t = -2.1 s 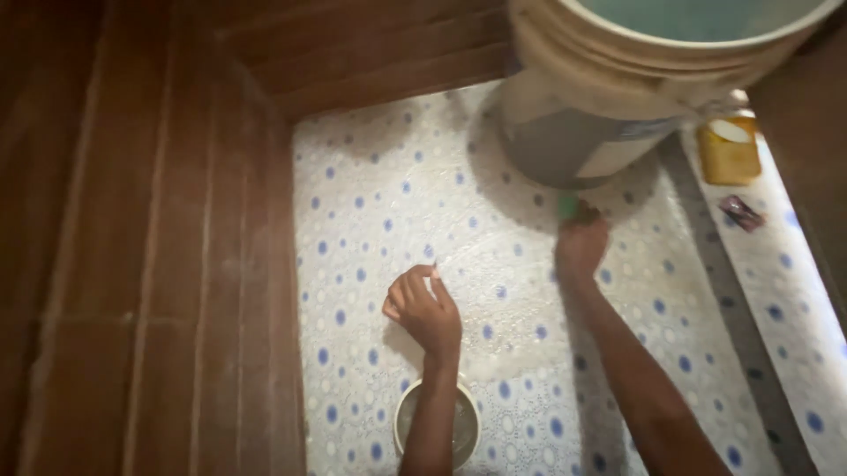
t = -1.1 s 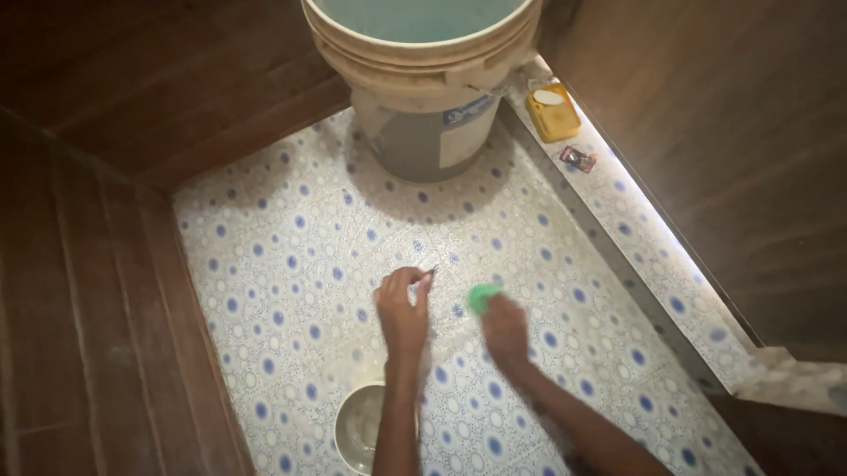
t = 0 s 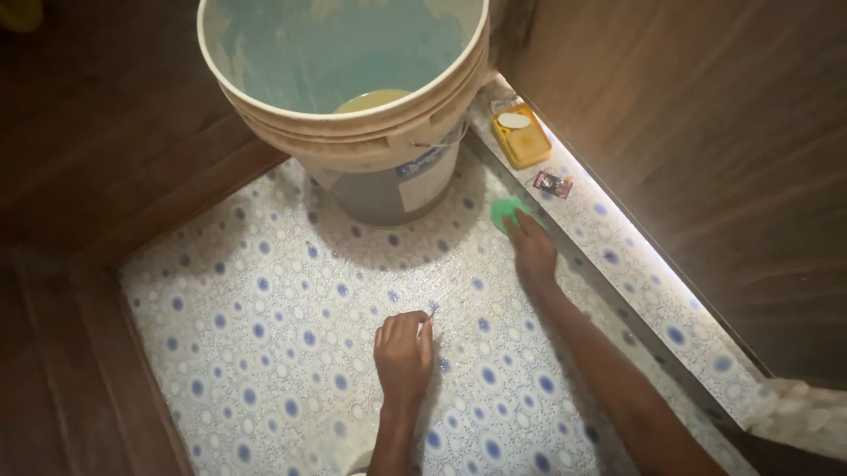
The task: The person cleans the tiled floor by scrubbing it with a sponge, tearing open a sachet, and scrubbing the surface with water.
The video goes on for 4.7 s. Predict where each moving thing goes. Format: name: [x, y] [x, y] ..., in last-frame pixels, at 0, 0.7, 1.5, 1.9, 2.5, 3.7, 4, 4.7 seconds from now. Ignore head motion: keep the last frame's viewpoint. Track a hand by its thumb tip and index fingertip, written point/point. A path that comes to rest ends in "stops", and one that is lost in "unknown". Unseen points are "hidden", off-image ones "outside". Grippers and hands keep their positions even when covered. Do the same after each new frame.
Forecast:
green scrub brush: [513, 219] [469, 252] [424, 327] [456, 260] [528, 243] [417, 393] [565, 292] [530, 327]
small black and pink sachet: [431, 313] [404, 304] [397, 303] [396, 298] [394, 301] [391, 321] [395, 318] [400, 322]
left hand: [426, 323]/[425, 319] [402, 314]/[400, 308] [396, 312]/[392, 307] [396, 309]/[390, 302] [393, 310]/[387, 305] [390, 327]/[384, 321] [395, 325]/[388, 319] [398, 326]/[393, 320]
right hand: [515, 232]/[516, 216] [467, 268]/[466, 254] [426, 347]/[417, 336] [458, 283]/[449, 271] [531, 263]/[525, 238] [430, 409]/[424, 397] [551, 302]/[552, 281] [527, 348]/[523, 328]

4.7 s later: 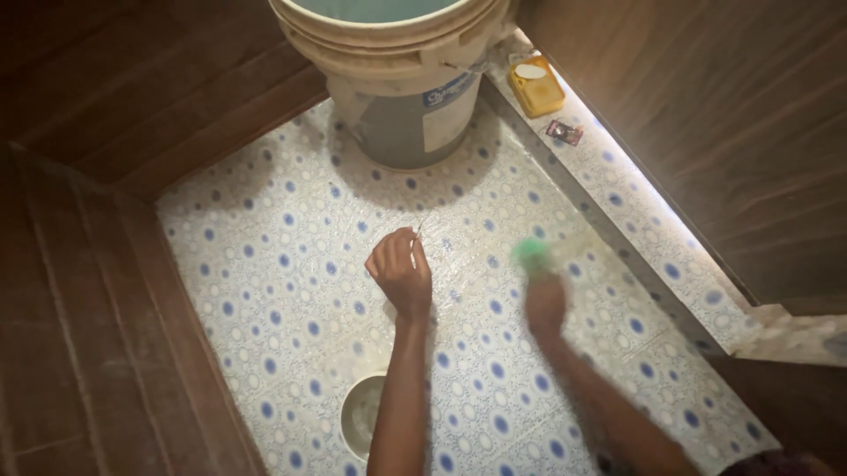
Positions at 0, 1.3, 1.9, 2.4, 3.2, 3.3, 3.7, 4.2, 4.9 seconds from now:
green scrub brush: [533, 260] hidden hidden [424, 248] [453, 209] [507, 166] [454, 246] [462, 273] [462, 273]
small black and pink sachet: [417, 234] [412, 228] [404, 223] [400, 222] [398, 214] [397, 215] [408, 218] [473, 253] [565, 227]
left hand: [415, 239]/[411, 231] [412, 235]/[408, 226] [402, 231]/[397, 222] [399, 231]/[394, 226] [400, 227]/[394, 220] [399, 227]/[393, 220] [409, 227]/[404, 221] [462, 255]/[457, 249] [377, 386]/[380, 365]
right hand: [529, 280]/[527, 261] [440, 305]/[439, 301] [425, 300]/[419, 296] [430, 263]/[430, 246] [464, 228]/[457, 218] [500, 187]/[499, 165] [454, 262]/[447, 240] [468, 261]/[461, 252] [568, 241]/[567, 236]

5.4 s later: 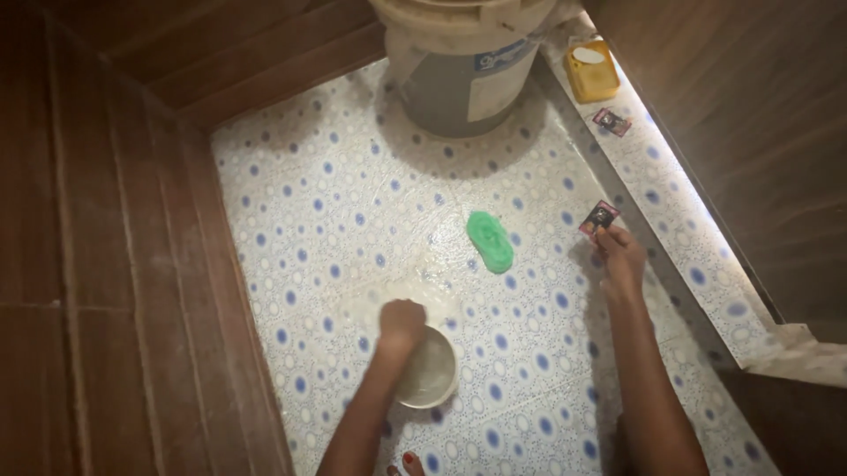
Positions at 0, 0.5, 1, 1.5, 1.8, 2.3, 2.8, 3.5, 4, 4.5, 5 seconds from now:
small black and pink sachet: [600, 218] [598, 224] [617, 220] [483, 266] [487, 265] [489, 265] [491, 267] [478, 263] [502, 286] [495, 284] [405, 270]
small cream plastic mug: [420, 366] [530, 436] stops
left hand: [417, 320]/[416, 322] [536, 398]/[527, 386] [509, 291]/[508, 279] [482, 275]/[480, 273] [481, 273]/[482, 270] [484, 271]/[483, 270] [483, 271]/[486, 264] [468, 268]/[468, 260] [489, 283]/[491, 273] [491, 281]/[489, 273] [395, 275]/[394, 268]
right hand: [599, 231]/[597, 227] [604, 236]/[604, 228] [624, 232]/[622, 227] [499, 269]/[493, 264] [489, 273]/[483, 266] [497, 275]/[495, 268] [505, 270]/[503, 262] [564, 299]/[555, 298] [520, 294]/[512, 277] [507, 279]/[502, 276] [484, 271]/[476, 274]

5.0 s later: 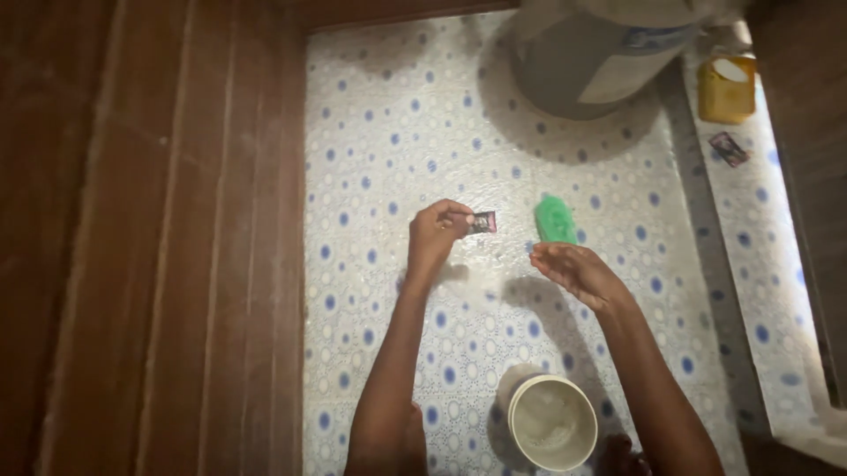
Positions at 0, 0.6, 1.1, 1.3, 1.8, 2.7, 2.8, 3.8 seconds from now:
green scrub brush: [556, 223] [556, 223] [556, 223] [556, 223] [556, 223] [556, 223] [556, 223] [410, 287]
small black and pink sachet: [482, 222] [384, 234] [431, 269] [432, 271] [422, 251] [404, 226] [422, 219] [405, 203]
left hand: [471, 224]/[471, 217] [371, 244]/[369, 229] [426, 265]/[427, 261] [429, 262]/[429, 259] [409, 245]/[407, 241] [394, 221]/[392, 218] [411, 221]/[409, 216] [402, 210]/[404, 202]
right hand: [552, 250]/[541, 251] [450, 295]/[445, 286] [436, 273]/[434, 276] [434, 272]/[433, 277] [444, 269]/[444, 277] [495, 271]/[490, 270] [495, 271]/[491, 265] [416, 291]/[406, 283]

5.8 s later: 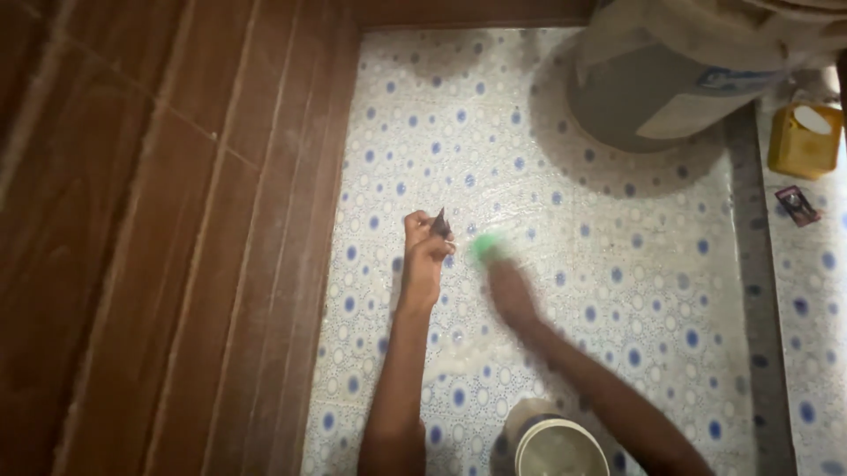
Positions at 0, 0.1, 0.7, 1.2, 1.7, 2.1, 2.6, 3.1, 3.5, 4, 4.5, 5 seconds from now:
green scrub brush: [491, 254] [442, 302] [365, 328] [350, 320] [505, 230] [644, 240] [692, 266] [585, 262] [506, 320] [535, 332] [590, 359] [678, 357]
small black and pink sachet: [441, 225] [435, 222] [374, 228] [351, 219] [417, 219] [487, 213] [525, 219] [518, 219] [532, 217] [571, 227] [663, 255] [754, 291]
left hand: [445, 249]/[431, 217] [446, 246]/[431, 214] [397, 238]/[379, 221] [374, 228]/[357, 218] [438, 226]/[423, 214] [505, 228]/[490, 212] [540, 236]/[529, 219] [533, 233]/[523, 217] [545, 233]/[535, 219] [581, 241]/[572, 223] [669, 271]/[661, 255] [750, 310]/[744, 288]
right hand: [492, 274]/[488, 256] [457, 296]/[450, 283] [411, 307]/[414, 311] [389, 313]/[387, 302] [506, 254]/[506, 239] [622, 254]/[629, 243] [667, 271]/[662, 261] [583, 277]/[570, 265] [514, 325]/[497, 312] [557, 341]/[553, 319] [602, 381]/[589, 369] [645, 371]/[665, 351]

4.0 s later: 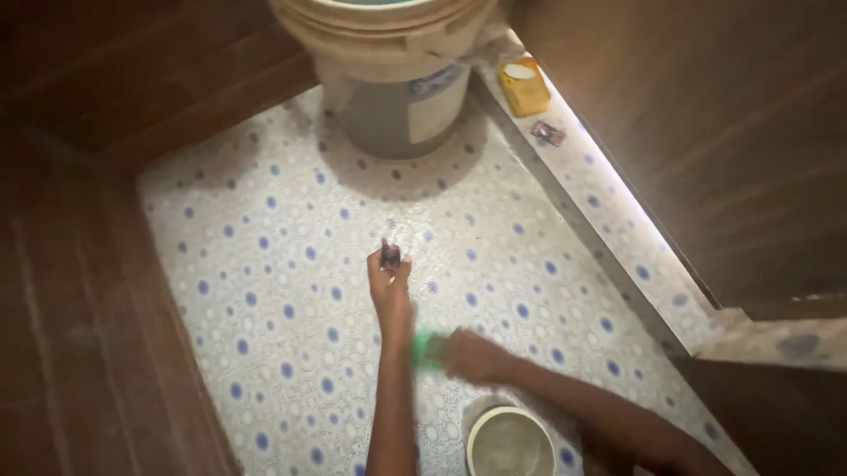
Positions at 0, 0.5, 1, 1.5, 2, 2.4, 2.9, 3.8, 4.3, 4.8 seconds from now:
green scrub brush: [431, 350] [485, 343] [543, 296] [556, 328] [556, 328] [538, 325] [483, 297] [482, 322] [475, 363] [486, 375]
small black and pink sachet: [390, 254] [471, 232] [547, 218] [568, 270] [641, 235] [657, 245] stops
small cream plastic mug: [511, 446] [511, 446] [511, 446] [511, 446] [511, 446] [511, 446] [511, 446] [511, 446] outside outside
left hand: [408, 259]/[395, 247] [485, 240]/[475, 229] [556, 232]/[544, 218] [571, 282]/[562, 259] [550, 366]/[539, 341] [522, 299]/[508, 281] [442, 312]/[431, 294] [546, 431]/[534, 396] outside [442, 408]/[399, 395]
right hand: [460, 340]/[448, 324] [511, 350]/[497, 347] [538, 318]/[540, 292] [573, 284]/[569, 278] [644, 236]/[643, 232] [517, 313]/[519, 297] [459, 288]/[465, 274] [491, 312]/[479, 293] [477, 355]/[467, 332] [484, 355]/[474, 343]

